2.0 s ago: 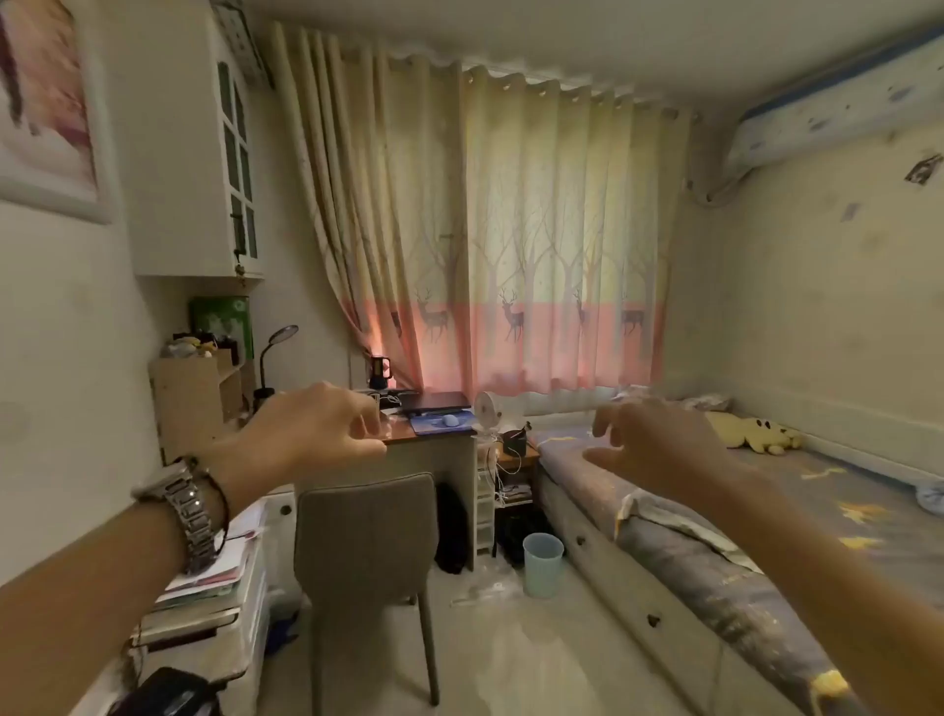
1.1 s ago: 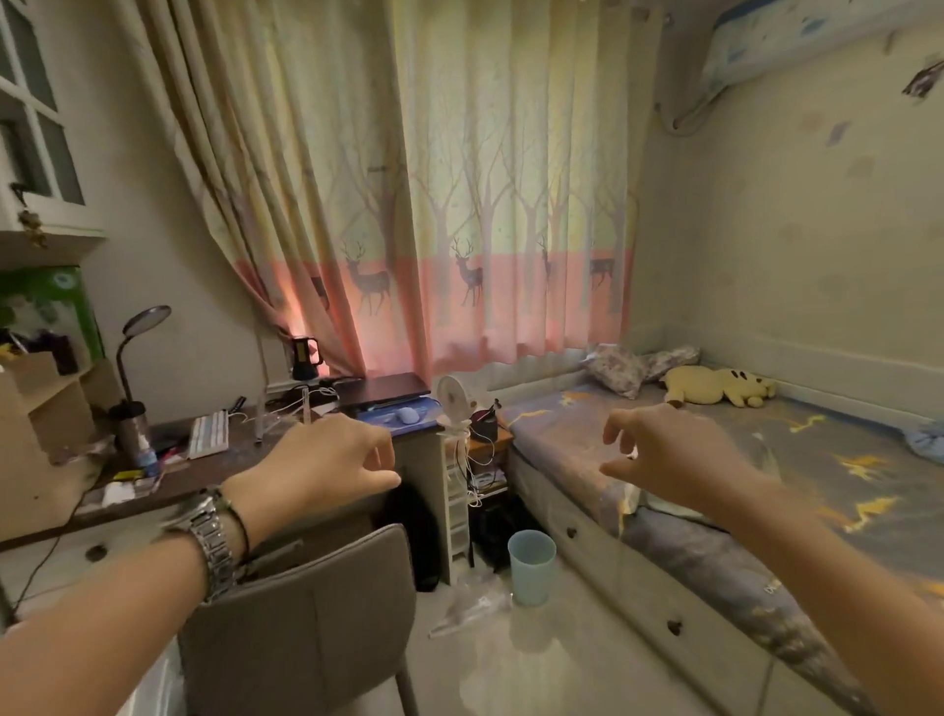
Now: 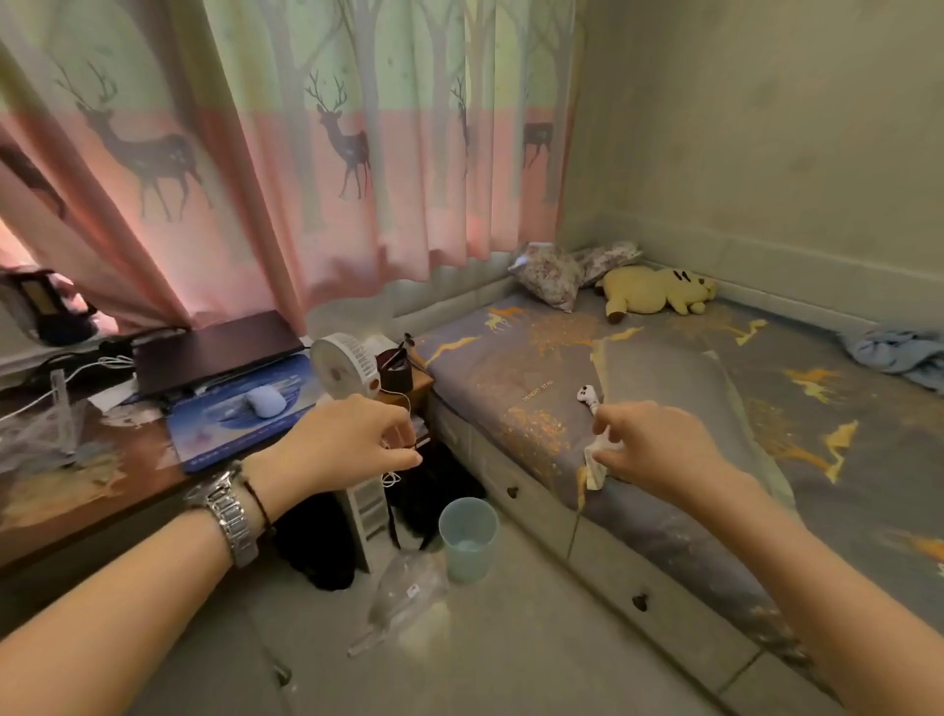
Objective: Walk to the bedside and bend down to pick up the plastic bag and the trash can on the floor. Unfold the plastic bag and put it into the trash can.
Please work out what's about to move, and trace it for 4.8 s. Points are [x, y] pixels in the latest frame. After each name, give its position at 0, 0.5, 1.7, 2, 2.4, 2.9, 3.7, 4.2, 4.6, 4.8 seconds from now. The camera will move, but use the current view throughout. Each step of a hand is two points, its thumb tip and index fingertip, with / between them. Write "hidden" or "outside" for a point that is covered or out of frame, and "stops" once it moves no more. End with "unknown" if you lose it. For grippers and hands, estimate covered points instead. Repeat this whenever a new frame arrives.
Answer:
clear plastic bag: [404, 593] [404, 593] [404, 593] [404, 593] [404, 593] [404, 593] [406, 589] [391, 562] [403, 545] [408, 542]
left hand: [426, 453]/[414, 444] [455, 394]/[446, 393] [443, 446]/[436, 451] [447, 471]/[442, 474] [434, 532]/[430, 538] [407, 552]/[399, 547] [390, 571]/[395, 558] [382, 541]/[379, 524] [395, 529]/[386, 516] [399, 529]/[390, 517]
right hand: [589, 436]/[591, 420] [555, 387]/[554, 378] [483, 426]/[477, 419] [481, 442]/[477, 438] [468, 495]/[462, 489] [443, 520]/[437, 513] [448, 524]/[442, 519] [440, 518]/[432, 499] [432, 516]/[433, 485] [435, 520]/[432, 496]

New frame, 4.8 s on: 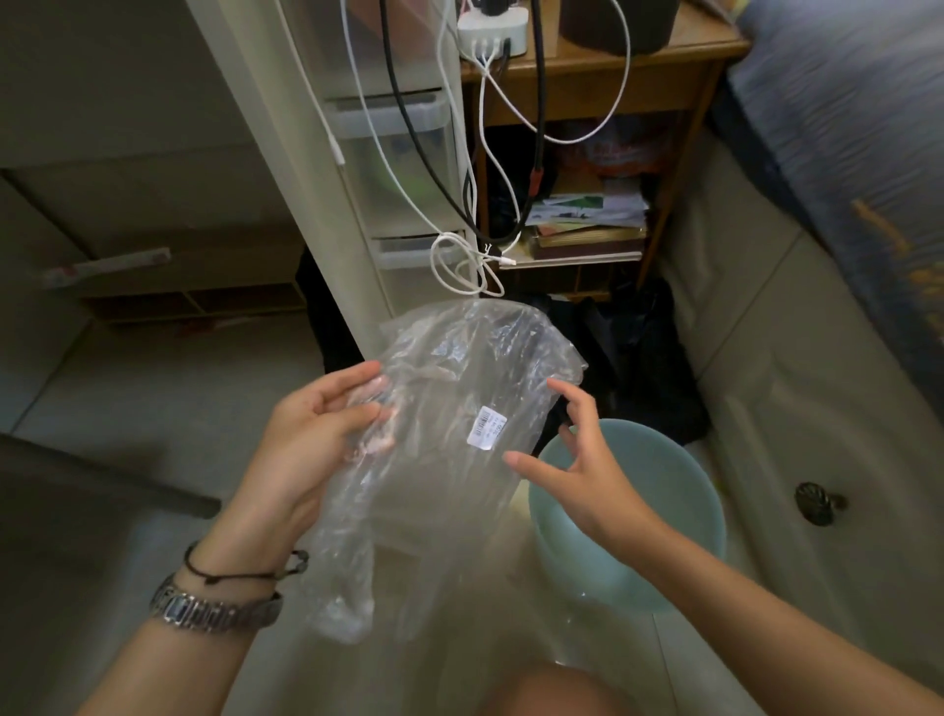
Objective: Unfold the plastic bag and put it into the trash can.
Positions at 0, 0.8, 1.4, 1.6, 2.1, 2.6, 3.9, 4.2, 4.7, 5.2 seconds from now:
clear plastic bag: [440, 450] [542, 391] [636, 474] [643, 475] [659, 466] [656, 465] [654, 486] [661, 526] [653, 592] [637, 587]
left hand: [380, 414]/[381, 367] [432, 381]/[403, 318] [556, 429]/[489, 368] [550, 430]/[495, 344] [557, 432]/[504, 336] [525, 402]/[478, 330] [547, 422]/[492, 335] [572, 474]/[528, 369] [626, 537]/[591, 434] [620, 520]/[600, 432]
right hand: [506, 454]/[541, 376] [594, 351]/[624, 301] [670, 411]/[745, 292] [681, 433]/[731, 320] [732, 363]/[727, 360] [738, 363]/[805, 339] [751, 404]/[772, 347] [732, 448]/[783, 380] [658, 517]/[657, 455] [641, 539]/[636, 453]

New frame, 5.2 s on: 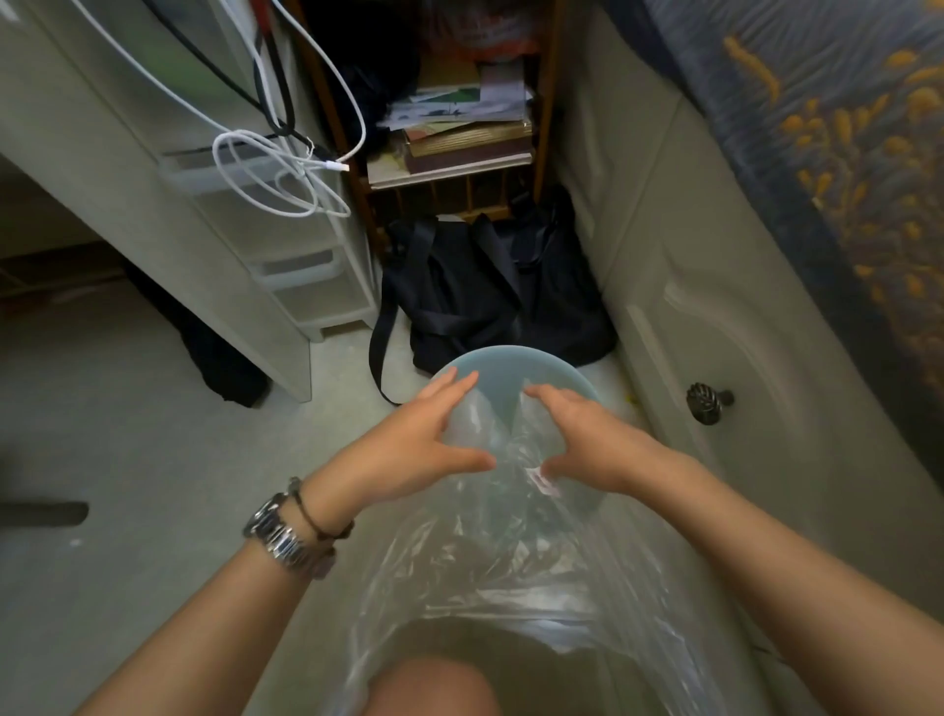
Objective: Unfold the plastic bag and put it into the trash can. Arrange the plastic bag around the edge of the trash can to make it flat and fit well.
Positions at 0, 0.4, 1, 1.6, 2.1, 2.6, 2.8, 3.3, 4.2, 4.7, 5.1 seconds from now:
clear plastic bag: [509, 531] [516, 533] [519, 513] [510, 480] [508, 489] [504, 454] [511, 463] [511, 463] [506, 430] [507, 418] [507, 408]
left hand: [498, 458]/[478, 363] [452, 540]/[446, 437] [406, 493]/[435, 427] [438, 415]/[434, 376] [418, 478]/[423, 414] [389, 407]/[392, 374] [424, 427]/[439, 391] [445, 457]/[465, 440] [438, 397]/[460, 363] [446, 385]/[462, 341] [471, 399]/[466, 338]
right hand: [532, 471]/[526, 380] [565, 477]/[574, 394] [612, 515]/[602, 436] [582, 422]/[584, 369] [644, 508]/[604, 476] [643, 415]/[632, 392] [621, 427]/[620, 402] [589, 454]/[575, 436] [585, 401]/[578, 401] [574, 376]/[564, 354] [556, 398]/[554, 345]

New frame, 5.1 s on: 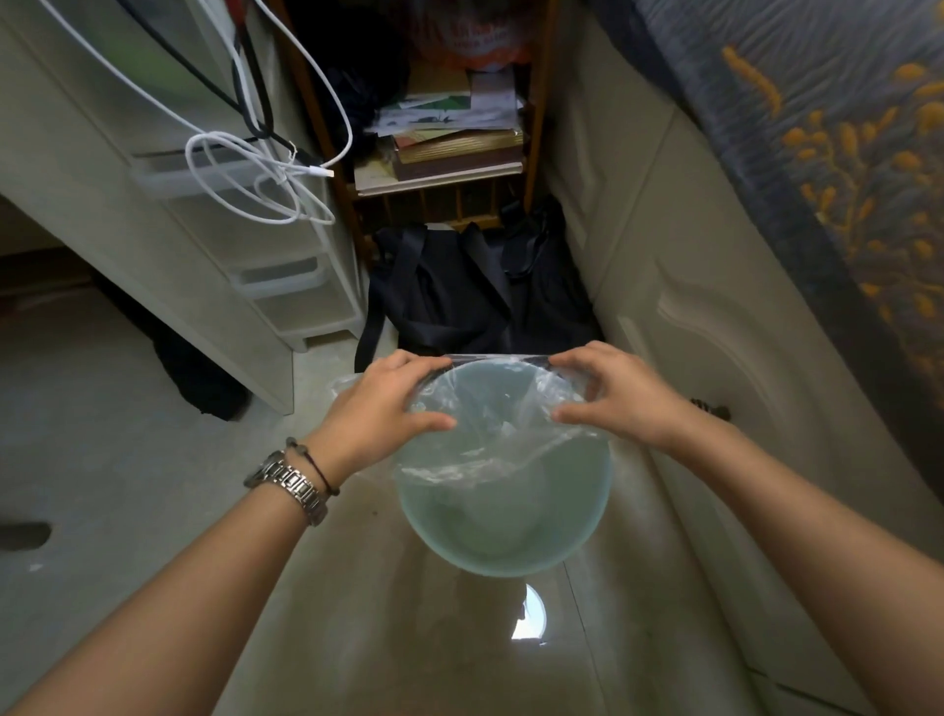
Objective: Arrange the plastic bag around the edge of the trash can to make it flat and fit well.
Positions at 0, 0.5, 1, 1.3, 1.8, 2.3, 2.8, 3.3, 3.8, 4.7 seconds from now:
clear plastic bag: [499, 425] [501, 439] [498, 439] [492, 444] [504, 459] [507, 478] [504, 473] [503, 471] [507, 475] [503, 467]
left hand: [460, 416]/[455, 351] [454, 429]/[442, 378] [434, 427]/[433, 397] [379, 443]/[373, 407] [424, 520]/[428, 498] [430, 596]/[436, 573] [437, 598]/[438, 582] [493, 589]/[503, 551] [480, 524]/[478, 486] [433, 451]/[448, 428]
right hand: [549, 414]/[546, 359] [551, 445]/[545, 388] [549, 448]/[550, 396] [574, 465]/[581, 414] [591, 475]/[586, 466] [606, 539]/[589, 530] [608, 553]/[597, 541] [546, 569]/[537, 552] [568, 503]/[567, 482] [563, 441]/[553, 412]

